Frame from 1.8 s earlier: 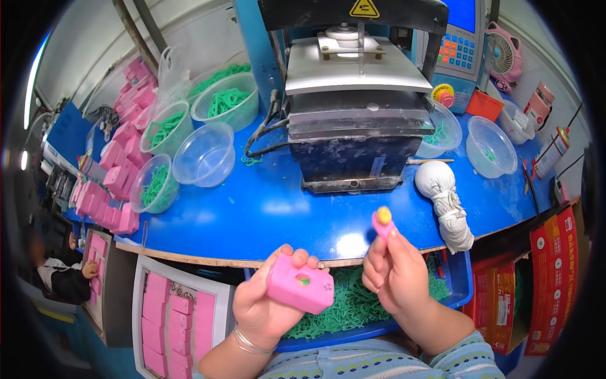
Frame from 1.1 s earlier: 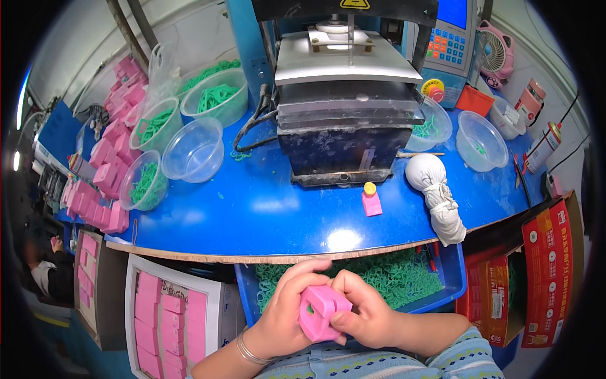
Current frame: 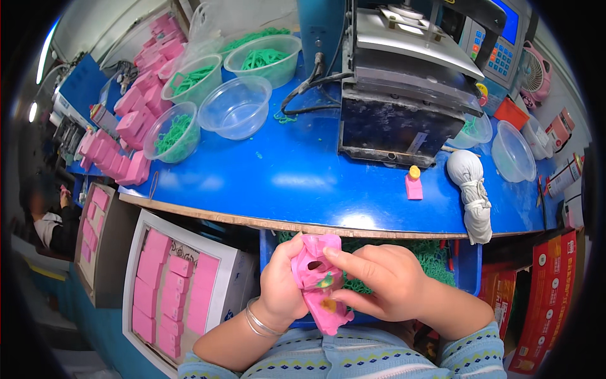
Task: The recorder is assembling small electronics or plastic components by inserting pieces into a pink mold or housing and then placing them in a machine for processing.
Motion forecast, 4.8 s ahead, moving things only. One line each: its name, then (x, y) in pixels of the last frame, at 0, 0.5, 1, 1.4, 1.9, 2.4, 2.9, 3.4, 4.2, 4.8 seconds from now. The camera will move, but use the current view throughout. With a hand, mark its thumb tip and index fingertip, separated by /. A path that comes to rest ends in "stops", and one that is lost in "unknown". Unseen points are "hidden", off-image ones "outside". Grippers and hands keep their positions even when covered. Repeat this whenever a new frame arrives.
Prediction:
pink rubber mold: (320, 281) (321, 277) (325, 274) (326, 269) (328, 273) (328, 280) (329, 284) (328, 278) (341, 303) (342, 305)
green wax ring casting: (325, 280) (340, 280) (338, 273) (336, 274) (334, 275) (332, 276) (332, 279) (368, 267) (336, 257) (333, 271)
left hand: (285, 232)/(331, 243) (286, 232)/(328, 237) (294, 231)/(338, 226) (295, 234)/(329, 230) (358, 288)/(342, 235) (308, 247)/(334, 226) (297, 248)/(333, 227) (352, 302)/(335, 247) (338, 273)/(343, 259) (343, 281)/(348, 270)
right hand: (338, 298)/(329, 252) (345, 292)/(338, 270) (367, 252)/(360, 246) (350, 273)/(355, 261) (336, 267)/(344, 261) (347, 280)/(343, 251) (344, 286)/(344, 273) (375, 270)/(379, 245) (352, 278)/(350, 271) (367, 264)/(365, 282)

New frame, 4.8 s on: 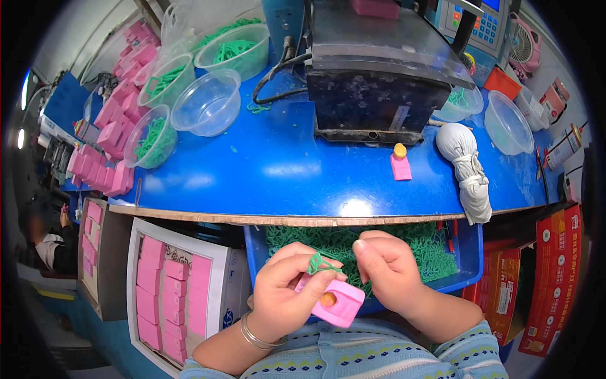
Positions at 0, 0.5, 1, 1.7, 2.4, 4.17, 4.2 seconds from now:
pink rubber mold: (332, 300) (339, 310) (340, 313) (341, 313) (339, 318) stops
green wax ring casting: (320, 264) (328, 267) (330, 271) (334, 272) (329, 270) stops
left hand: (332, 275)/(335, 263) (337, 279)/(339, 270) (338, 284)/(340, 275) (342, 283)/(341, 278) (336, 283)/(342, 277) stops
right hand: (357, 254)/(356, 274) (340, 272)/(337, 266) (342, 276)/(333, 269) (346, 276)/(338, 270) (346, 272)/(333, 271) stops

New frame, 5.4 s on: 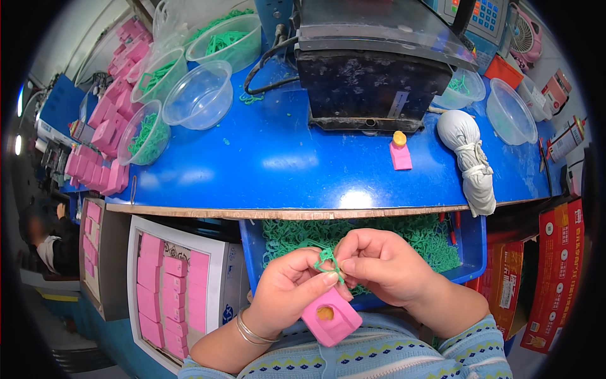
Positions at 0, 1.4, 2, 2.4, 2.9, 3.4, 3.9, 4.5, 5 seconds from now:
pink rubber mold: (330, 316) (322, 318) (316, 336) (304, 295) (290, 254) (304, 281) (317, 291) (340, 289) (333, 279)
green wax ring casting: (329, 262) (311, 258) (523, 104) hidden hidden hidden hidden hidden hidden
white cloth powder pouch: (468, 158) (468, 158) (468, 158) (468, 158) (360, 287) (357, 269) (451, 164) (447, 177) (447, 177)
left hand: (332, 278)/(335, 275) (313, 274)/(319, 271) (305, 372)/(335, 329) (311, 334)/(313, 280) (304, 265)/(321, 228) (262, 229)/(319, 234) (324, 295)/(333, 275) (348, 290)/(351, 258) (318, 276)/(320, 256)
right hand: (343, 264)/(336, 259) (345, 276)/(350, 267) (524, 132)/(525, 140) (462, 158)/(487, 147) (369, 320)/(357, 273) (377, 294)/(382, 257) (457, 193)/(473, 169) (351, 275)/(359, 249) (399, 157)/(410, 147)

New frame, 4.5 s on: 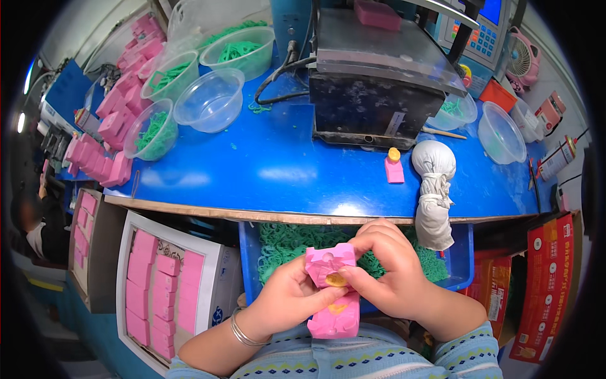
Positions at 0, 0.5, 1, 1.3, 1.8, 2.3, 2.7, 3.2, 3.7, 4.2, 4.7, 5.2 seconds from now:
pink rubber mold: (332, 290) (326, 280) (321, 277) (322, 285) (335, 316) (335, 308) (328, 287) (320, 273) (325, 288) (272, 205) (325, 219) (335, 284)
pink mold insert with yellow tip: (394, 167) (383, 165) (335, 271) (327, 273) hidden hidden hidden hidden hidden hidden hidden hidden
clear acrylic plate: (383, 52) (383, 52) (383, 52) (383, 52) (383, 52) (383, 52) (383, 52) (383, 52) (383, 52) (381, 64) (341, 278) (340, 267)
pink rubber mold: (378, 15) (378, 15) (378, 15) (378, 15) (378, 15) (378, 15) (378, 15) (378, 15) (378, 15) (381, 26) (358, 217) (300, 175)
left hand: (340, 292)/(344, 262) (312, 278)/(316, 257) (296, 279)/(303, 262) (306, 284)/(317, 264) (337, 312)/(336, 285) (338, 307)/(328, 291) (319, 282)/(319, 258) (294, 258)/(317, 233) (311, 316)/(332, 261) (275, 246)/(280, 176) (337, 261)/(324, 160) (331, 293)/(349, 303)
right hand: (344, 276)/(352, 252) (392, 172)/(402, 163) (353, 274)/(350, 258) (351, 301)/(338, 280) (313, 272)/(335, 269) (321, 247)/(345, 271) (334, 283)/(336, 258) (335, 288)/(338, 257) (334, 307)/(329, 269) (428, 81)/(385, 95) (366, 318)/(325, 278) (351, 318)/(334, 316)

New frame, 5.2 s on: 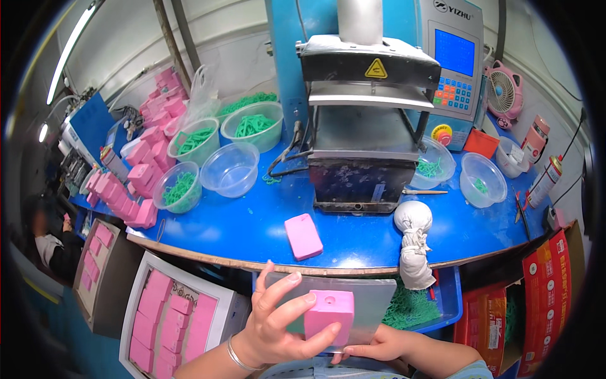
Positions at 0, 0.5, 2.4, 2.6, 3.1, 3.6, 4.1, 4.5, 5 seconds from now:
pink rubber mold: (329, 316) (359, 224) hidden hidden hidden hidden hidden hidden hidden
clear acrylic plate: (336, 308) (351, 280) hidden hidden (364, 149) stops
pink rubber mold: hidden hidden (173, 321) (184, 302) (212, 301) (336, 320) (318, 303) (321, 304) (330, 321)
pink mold insert with yellow tip: hidden hidden hidden hidden hidden hidden (379, 301) (382, 251) (384, 247)
left hand: (326, 325)/(338, 328) (286, 258)/(265, 227) (179, 332)/(165, 321) (194, 307)/(173, 288) (209, 311)/(209, 290) (349, 340)/(351, 300) (301, 298)/(302, 292) (320, 316)/(315, 290) (342, 349)/(333, 289)
right hand: (346, 351)/(332, 349) (412, 329)/(363, 296) unknown

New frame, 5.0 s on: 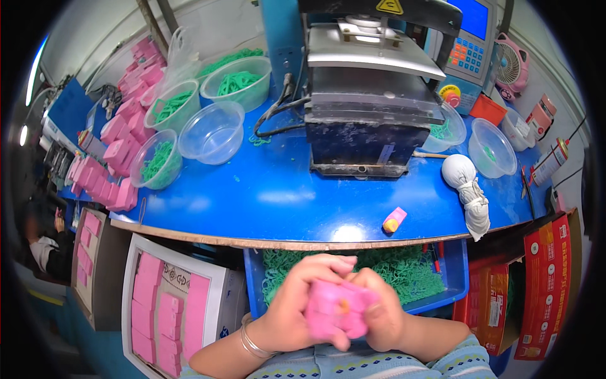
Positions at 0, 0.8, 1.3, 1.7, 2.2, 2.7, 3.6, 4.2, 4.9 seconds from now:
pink rubber mold: (339, 311) (309, 324) (325, 325) (344, 307) (379, 280) (351, 250) (361, 240) (375, 230) (356, 282)
green wax ring casting: hidden (318, 333) (335, 320) (344, 299) hidden hidden (359, 243) (376, 242) (405, 209)
left hand: (355, 345)/(343, 274) (267, 278)/(311, 281) (286, 277)/(334, 262) (308, 257)/(360, 252) (388, 262)/(357, 216) (357, 247)/(338, 198) (336, 200)/(350, 186) (347, 204)/(351, 177) (351, 233)/(363, 265)
right hand: (351, 305)/(344, 299) (328, 337)/(314, 328) (355, 307)/(352, 319) (364, 293)/(358, 289) (386, 282)/(386, 269) (368, 282)/(374, 247) (370, 254)/(371, 238) (390, 259)/(390, 237) (422, 216)/(417, 215)

